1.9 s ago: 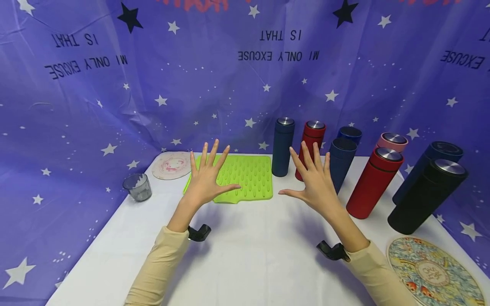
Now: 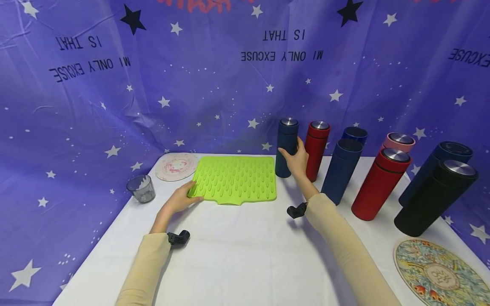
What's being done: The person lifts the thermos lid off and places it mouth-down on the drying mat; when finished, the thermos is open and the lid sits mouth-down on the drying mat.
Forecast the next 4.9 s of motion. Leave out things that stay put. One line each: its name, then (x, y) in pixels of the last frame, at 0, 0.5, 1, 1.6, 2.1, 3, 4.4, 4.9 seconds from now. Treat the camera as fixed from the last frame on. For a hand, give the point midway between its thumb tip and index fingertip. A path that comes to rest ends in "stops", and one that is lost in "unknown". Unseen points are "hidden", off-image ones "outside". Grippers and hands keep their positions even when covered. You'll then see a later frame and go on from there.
dark blue thermos body: (286, 154) (285, 155) (281, 156) (284, 176) (286, 196) (287, 202) (287, 190) (287, 190)
dark blue thermos lid with steel top: (289, 125) (287, 126) (282, 125) (279, 141) (266, 167) (254, 185) (252, 177) (251, 178)
left hand: (196, 189) (196, 189) (208, 177) (244, 160) (256, 168) (257, 188) (252, 179) (250, 179)
right hand: (287, 141) (286, 142) (282, 143) (284, 162) (279, 186) (275, 199) (282, 192) (280, 192)

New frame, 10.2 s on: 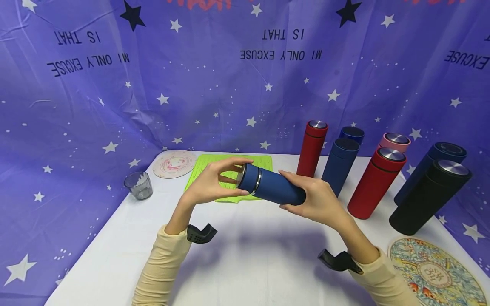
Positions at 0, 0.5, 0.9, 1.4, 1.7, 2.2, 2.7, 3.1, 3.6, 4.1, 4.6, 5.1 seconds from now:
dark blue thermos body: (286, 190) (286, 186) (282, 187) (282, 183) (282, 176) (284, 168) (284, 167) (284, 164) (284, 159) (282, 152) (282, 147) (283, 144)
dark blue thermos lid with steel top: (248, 178) (242, 168) (231, 161) (211, 150) (207, 150) (206, 154) (207, 159) stops
left hand: (248, 178) (241, 167) (230, 162) (211, 149) (207, 148) (207, 152) (205, 157) (205, 158) (203, 168) (207, 189) stops
right hand: (279, 192) (281, 187) (277, 184) (278, 177) (279, 170) (283, 162) (284, 161) (284, 158) (284, 153) (281, 146) (282, 140) (283, 137)

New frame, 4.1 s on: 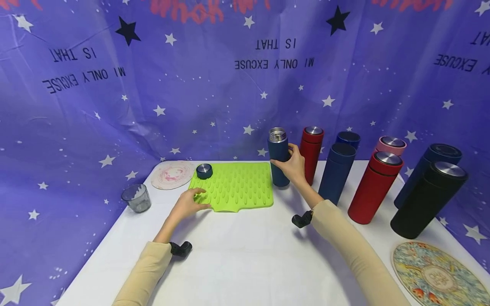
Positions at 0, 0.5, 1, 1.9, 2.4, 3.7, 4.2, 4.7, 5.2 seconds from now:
right hand: (278, 152) (278, 147) (280, 144) (280, 145) (279, 150) (308, 150) (310, 152) (310, 151) (304, 149)

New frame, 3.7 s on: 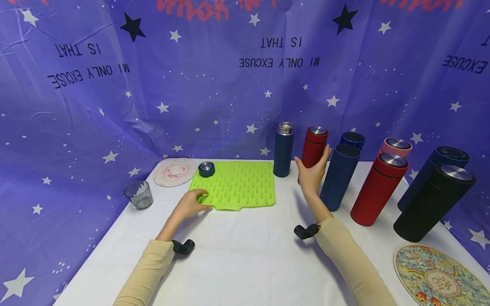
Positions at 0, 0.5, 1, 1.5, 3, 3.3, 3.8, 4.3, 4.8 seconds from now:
red thermos body: (312, 156) (312, 157) (311, 157) (306, 157) (282, 217) (281, 221) (285, 217) (285, 219) (289, 201)
red thermos lid with steel top: (317, 134) (317, 134) (317, 135) (309, 130) (256, 183) (256, 188) (255, 187) (255, 189) (257, 180)
left hand: (207, 200) (208, 200) (208, 200) (210, 195) (258, 183) (258, 189) (257, 188) (257, 190) (260, 180)
right hand: (311, 150) (314, 152) (313, 152) (308, 149) (274, 205) (273, 209) (276, 206) (276, 210) (281, 201)

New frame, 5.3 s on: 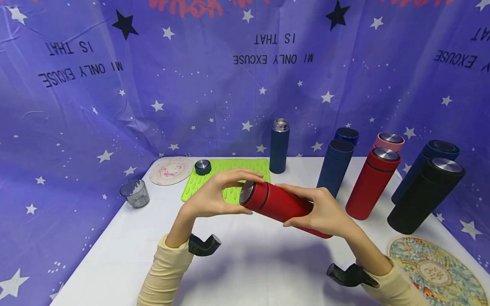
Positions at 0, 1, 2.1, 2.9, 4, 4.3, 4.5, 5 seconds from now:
red thermos body: (292, 209) (288, 198) (292, 200) (294, 197) (292, 191) (292, 190) (287, 192) (285, 190)
red thermos lid with steel top: (253, 195) (255, 186) (256, 191) (257, 189) (255, 182) (250, 176) (245, 173) (234, 168)
left hand: (255, 197) (257, 188) (260, 194) (258, 190) (256, 184) (251, 177) (246, 173) (234, 169)
right hand: (278, 206) (281, 200) (283, 200) (285, 199) (285, 195) (286, 192) (282, 194) (280, 187)

